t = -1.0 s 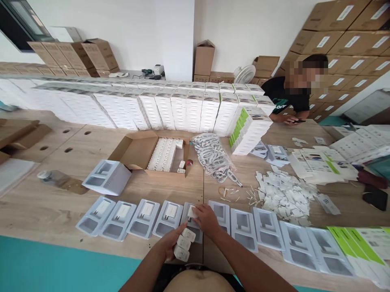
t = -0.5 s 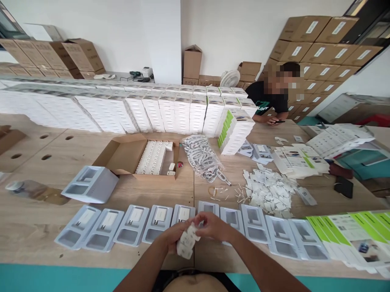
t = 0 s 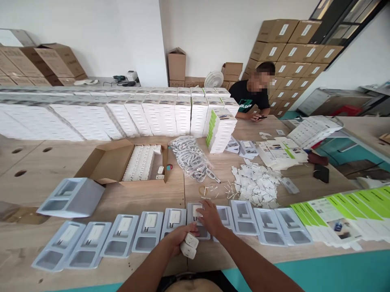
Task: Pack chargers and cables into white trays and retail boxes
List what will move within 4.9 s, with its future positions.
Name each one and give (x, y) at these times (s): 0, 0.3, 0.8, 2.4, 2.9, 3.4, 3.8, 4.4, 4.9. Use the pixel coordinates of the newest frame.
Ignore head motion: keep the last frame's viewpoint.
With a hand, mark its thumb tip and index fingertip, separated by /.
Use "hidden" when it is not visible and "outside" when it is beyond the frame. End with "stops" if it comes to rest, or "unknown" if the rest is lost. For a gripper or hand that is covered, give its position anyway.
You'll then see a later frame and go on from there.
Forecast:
white charger: (191, 241) (201, 238) (220, 213) stops
white charger: (188, 251) (198, 251) (205, 247) hidden hidden hidden (241, 207) stops
white charger: hidden hidden hidden hidden hidden (147, 172) (170, 221) (280, 219) (291, 222)
white charger: hidden hidden hidden hidden hidden hidden (166, 228) (260, 231) (271, 230)
left hand: (196, 220)/(198, 231) (206, 214)/(210, 229) (218, 216)/(222, 230) unknown
right hand: (200, 219)/(195, 214) (209, 238)/(207, 231) (225, 220)/(222, 213) (180, 181)/(174, 176) (152, 177)/(155, 175) (151, 173)/(148, 170) (170, 232)/(170, 212) (287, 229)/(283, 219) (301, 235)/(291, 218)

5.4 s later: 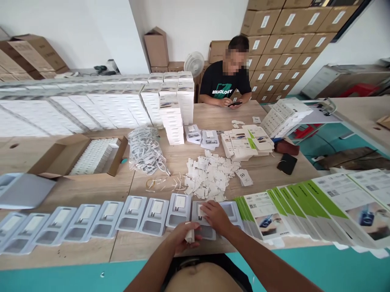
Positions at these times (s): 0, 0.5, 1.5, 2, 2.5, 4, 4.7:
white charger: (190, 235) (195, 226) (226, 210) stops
stack of small instruction cards: (244, 177) (244, 177) hidden (244, 176) (245, 176) (188, 215) (190, 213)
left hand: (198, 224)/(199, 224) (196, 211)/(207, 218) (223, 242)/(227, 230) (171, 228)/(177, 224) (177, 215)/(183, 213) (196, 212)/(196, 212) (201, 219)/(199, 214)
right hand: (205, 217)/(199, 210) (198, 236)/(196, 222) (231, 180)/(233, 179) (241, 172)/(244, 171) (243, 171)/(246, 171) (205, 208)/(203, 210) (203, 214)/(205, 217)

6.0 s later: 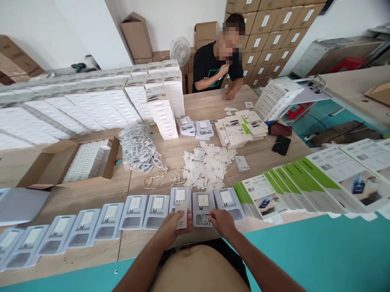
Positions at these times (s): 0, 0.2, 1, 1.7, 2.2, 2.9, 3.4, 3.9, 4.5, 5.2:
stack of small instruction cards: (181, 216) (169, 218) (168, 222) (166, 214) (162, 212) (156, 221) (160, 218) (161, 218) (172, 220) (160, 219)
small instruction card: hidden hidden hidden hidden (171, 212) (179, 216) hidden hidden hidden (182, 218)
small instruction card: hidden hidden hidden hidden hidden hidden hidden (174, 221) (190, 229) (228, 217)
left hand: (186, 211)/(189, 213) (175, 212)/(178, 215) (174, 221)/(178, 218) (172, 219)/(176, 212) (169, 217)/(170, 217) (158, 216)/(163, 218) (166, 219)/(168, 217) (170, 219)/(173, 215) (178, 231)/(177, 227) (165, 216)/(167, 214)
right hand: (211, 218)/(211, 219) (208, 219)/(207, 216) (177, 217)/(181, 220) (177, 224)/(176, 226) (173, 217)/(176, 209) (183, 215)/(180, 211) (169, 215)/(172, 219) (177, 221)/(178, 225) (194, 228)/(196, 228) (229, 212)/(227, 212)

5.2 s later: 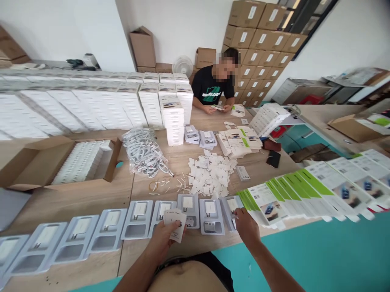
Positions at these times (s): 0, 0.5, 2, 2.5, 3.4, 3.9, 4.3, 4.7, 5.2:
stack of small instruction cards: (175, 224) (160, 229) (128, 246) (110, 249) (113, 250) (120, 249) (99, 246) (103, 240) (95, 248)
small instruction card: hidden (176, 222) (165, 232) hidden hidden hidden hidden hidden (171, 232)
small instruction card: hidden hidden hidden hidden hidden hidden hidden (92, 250) (124, 235)
left hand: (181, 220)/(181, 219) (162, 215)/(170, 221) (136, 239)/(134, 235) (114, 238)/(122, 239) (120, 257)/(125, 249) (128, 253)/(133, 249) (104, 251)/(108, 249) (106, 253)/(112, 247) (103, 240)/(109, 242)
right hand: (238, 217)/(235, 217) (180, 226)/(176, 228) (160, 232)/(160, 228) (131, 227)/(135, 230) (122, 253)/(128, 241) (130, 252)/(132, 244) (112, 242)/(120, 249) (109, 251)/(120, 247) (140, 231)/(140, 231)

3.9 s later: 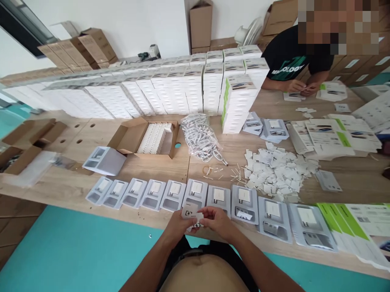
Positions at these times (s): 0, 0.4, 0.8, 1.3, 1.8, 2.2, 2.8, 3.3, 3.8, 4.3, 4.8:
stack of small instruction cards: (191, 213) (174, 204) (176, 202) (169, 204) (165, 205) (164, 210) (165, 211) (165, 209) (145, 208) stops
small instruction card: hidden hidden (182, 207) (193, 202) (193, 206) stops
small instruction card: hidden hidden hidden hidden hidden hidden hidden (169, 213) (167, 205) (163, 207) (163, 207)
left hand: (200, 219)/(200, 216) (179, 210)/(180, 209) (180, 212)/(182, 209) (174, 201)/(177, 203) (169, 207)/(169, 203) (169, 211)/(172, 204) (167, 206)/(172, 205) (170, 215)/(170, 211) (150, 206)/(152, 206) (150, 203)/(153, 202) (144, 198)/(151, 199)
right hand: (200, 219)/(199, 213) (183, 205)/(187, 212) (181, 211)/(188, 211) (197, 203)/(198, 203) (187, 202)/(188, 202) (171, 207)/(175, 207) (175, 210)/(176, 212) (174, 210)/(177, 211) (174, 204)/(173, 205) (168, 204)/(166, 206) (153, 205)/(149, 206)

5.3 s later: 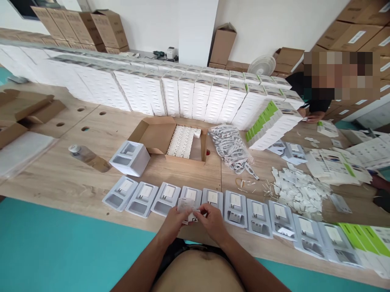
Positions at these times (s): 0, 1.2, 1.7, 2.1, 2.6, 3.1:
stack of small instruction cards: (187, 209) (163, 213) (164, 213) (169, 218) (182, 225) (162, 213)
small instruction card: (193, 216) (187, 213) (183, 214) hidden hidden hidden
small instruction card: hidden hidden hidden (181, 213) (192, 231) (175, 226)
left hand: (193, 208)/(195, 208) (169, 208)/(171, 209) (171, 212)/(171, 210) (172, 212)/(175, 213) (189, 229)/(188, 225) (167, 213)/(170, 214)
right hand: (197, 212)/(199, 215) (192, 211)/(193, 214) (184, 209)/(185, 210) (185, 212)/(184, 213) (195, 229)/(196, 231) (181, 219)/(184, 224)

